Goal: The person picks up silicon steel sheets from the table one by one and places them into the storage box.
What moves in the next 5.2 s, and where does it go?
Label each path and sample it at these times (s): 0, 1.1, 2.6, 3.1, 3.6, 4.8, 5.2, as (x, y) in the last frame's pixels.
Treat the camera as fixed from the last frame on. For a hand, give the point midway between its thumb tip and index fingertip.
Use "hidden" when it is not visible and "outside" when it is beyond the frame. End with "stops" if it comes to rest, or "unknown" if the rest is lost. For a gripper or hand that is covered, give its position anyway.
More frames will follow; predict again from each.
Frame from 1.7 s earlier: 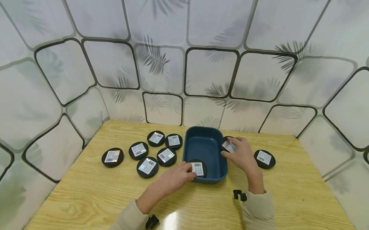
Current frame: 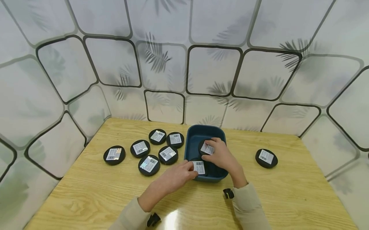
black round disc with white label: (208, 148) (204, 145) (203, 145) (202, 144) (200, 143) stops

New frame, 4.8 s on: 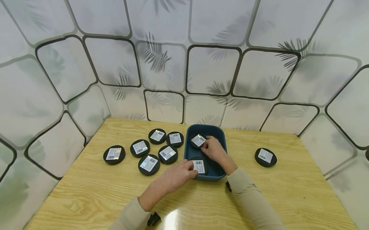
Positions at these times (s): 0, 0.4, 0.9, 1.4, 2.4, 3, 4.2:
right hand: (203, 150) (203, 149) (203, 148) (203, 148) (202, 148) (201, 146) (214, 149)

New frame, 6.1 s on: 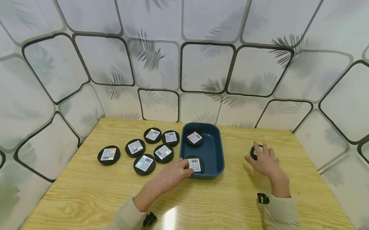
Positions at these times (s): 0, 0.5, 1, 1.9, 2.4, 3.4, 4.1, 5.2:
black round disc with white label: (260, 153) (260, 153) (260, 152) (258, 153) (256, 155) (248, 155) (239, 153) (233, 149)
right hand: (249, 149) (255, 150) (256, 149) (255, 151) (251, 153) (247, 153) (238, 151) (232, 146)

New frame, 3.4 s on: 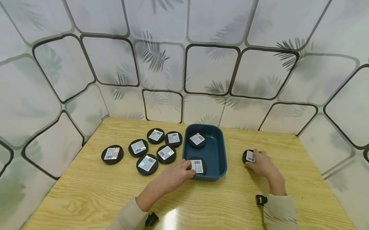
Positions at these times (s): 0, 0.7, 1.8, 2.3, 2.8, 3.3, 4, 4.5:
black round disc with white label: (251, 157) (242, 155) (236, 151) (231, 147) (218, 147) (214, 149) (212, 150) (210, 152)
right hand: (250, 155) (241, 153) (235, 149) (230, 145) (218, 146) (214, 147) (210, 148) (209, 150)

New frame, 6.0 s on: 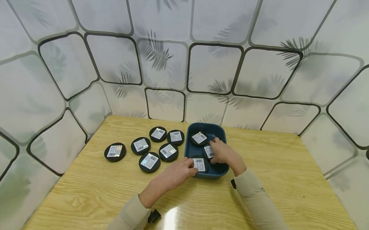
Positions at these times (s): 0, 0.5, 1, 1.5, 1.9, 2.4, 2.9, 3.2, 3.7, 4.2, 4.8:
right hand: (211, 151) (210, 153) (209, 153) (210, 153) (212, 152) (212, 161) (212, 177) (214, 178) (216, 178) stops

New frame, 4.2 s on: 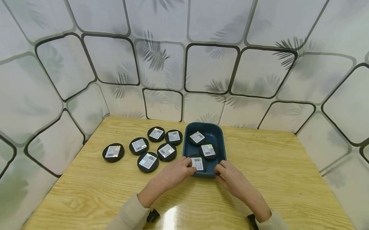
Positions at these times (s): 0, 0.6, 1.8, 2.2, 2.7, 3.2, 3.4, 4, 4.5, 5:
left hand: (193, 172) (194, 173) (166, 149) (158, 155) (157, 158) (155, 160) stops

